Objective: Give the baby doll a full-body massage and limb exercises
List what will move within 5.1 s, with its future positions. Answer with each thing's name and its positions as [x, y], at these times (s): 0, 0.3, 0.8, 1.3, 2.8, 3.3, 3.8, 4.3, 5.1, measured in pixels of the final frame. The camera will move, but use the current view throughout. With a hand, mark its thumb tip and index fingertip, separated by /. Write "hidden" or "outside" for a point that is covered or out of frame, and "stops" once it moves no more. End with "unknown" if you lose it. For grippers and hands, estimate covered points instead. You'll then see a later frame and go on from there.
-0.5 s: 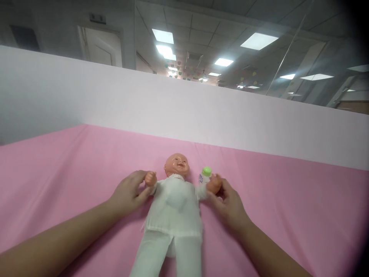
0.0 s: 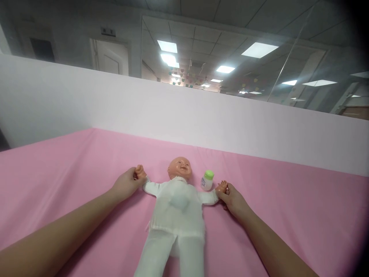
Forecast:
left hand: [145, 178]/[140, 178] [155, 190]/[158, 182] [155, 190]/[158, 180] [146, 176]/[142, 173] [149, 176]/[147, 176] [155, 202]/[172, 196] [158, 193]/[163, 185] [149, 179]/[147, 176] [157, 205]/[170, 200]
right hand: [216, 189]/[218, 185] [210, 200]/[211, 182] [207, 201]/[206, 183] [219, 185]/[222, 182] [218, 186]/[221, 188] [200, 222]/[191, 210] [210, 198]/[210, 185] [220, 186]/[223, 184] [201, 219]/[190, 211]

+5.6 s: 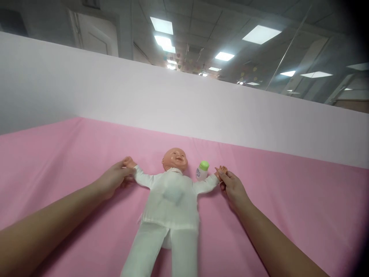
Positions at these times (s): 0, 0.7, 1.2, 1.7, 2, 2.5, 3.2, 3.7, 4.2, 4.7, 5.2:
left hand: [139, 167]/[136, 167] [149, 185]/[152, 176] [152, 192]/[159, 184] [138, 168]/[134, 167] [146, 175]/[147, 165] [155, 195]/[165, 184] [137, 167]/[130, 163] [144, 194]/[155, 170] [149, 272]/[178, 231] [158, 202]/[169, 186] [157, 274]/[182, 256]
right hand: [219, 170]/[216, 172] [198, 198]/[195, 187] [196, 199]/[192, 188] unknown

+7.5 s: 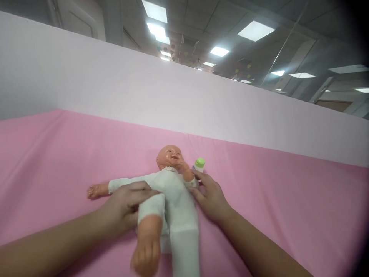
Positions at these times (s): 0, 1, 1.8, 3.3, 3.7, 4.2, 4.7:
left hand: [154, 212]/[162, 207] [155, 206]/[151, 208] [157, 274]/[176, 249] [156, 271]/[179, 248] [150, 209]/[164, 200] [154, 213]/[166, 208] outside/[171, 271]
right hand: [192, 188]/[191, 172] [188, 192]/[181, 177] [209, 177]/[214, 170] [206, 176]/[210, 172] [197, 184]/[197, 171] [197, 184]/[202, 165] [208, 177]/[212, 174]

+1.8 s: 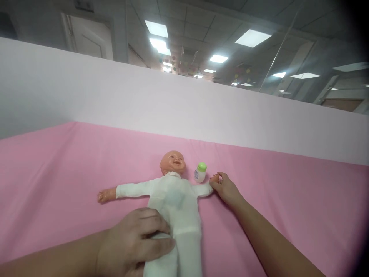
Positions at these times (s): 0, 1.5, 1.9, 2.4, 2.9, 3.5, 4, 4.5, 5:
baby doll in white outfit: [174, 204] [174, 201] [173, 206] [174, 203] [173, 204] [174, 206] [174, 202] [173, 203] [165, 197]
left hand: [161, 267]/[178, 244] [160, 264]/[181, 242] [155, 209]/[167, 200] [158, 212]/[169, 207] [158, 276]/[174, 264] [153, 203]/[156, 207] [153, 275]/[166, 254] [135, 268]/[161, 247] [154, 189]/[149, 187]
right hand: [211, 178]/[217, 172] [208, 178]/[212, 174] [199, 185]/[199, 173] [199, 185]/[204, 167] [210, 179]/[215, 176] [193, 194]/[187, 181] [211, 178]/[217, 164] [202, 197]/[196, 191] [192, 235]/[173, 201]

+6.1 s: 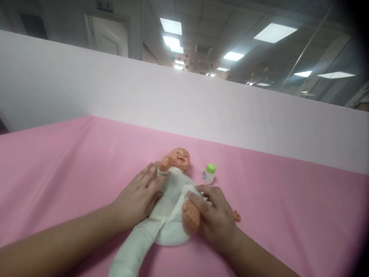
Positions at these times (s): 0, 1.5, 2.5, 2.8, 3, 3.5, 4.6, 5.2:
left hand: [158, 192]/[166, 176] [158, 186]/[160, 160] [141, 157]/[139, 163] [152, 168]/[148, 162] [162, 181]/[165, 166] [162, 177]/[166, 163] [162, 181]/[168, 168] [152, 164]/[153, 162]
right hand: [197, 205]/[190, 193] [183, 273]/[176, 267] unknown

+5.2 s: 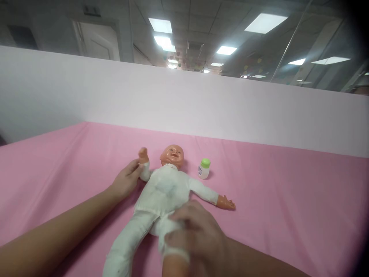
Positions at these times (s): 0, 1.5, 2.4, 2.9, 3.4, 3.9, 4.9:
left hand: [146, 164]/[148, 162] [141, 160]/[143, 162] [158, 178]/[163, 167] [141, 161]/[141, 164] [144, 163]/[144, 166] [156, 176]/[159, 166] [141, 165]/[140, 171]
right hand: [168, 271]/[169, 243] [163, 273]/[157, 254] [179, 204]/[178, 186] [169, 257]/[160, 241] outside/[153, 275] outside [166, 270]/[155, 241]

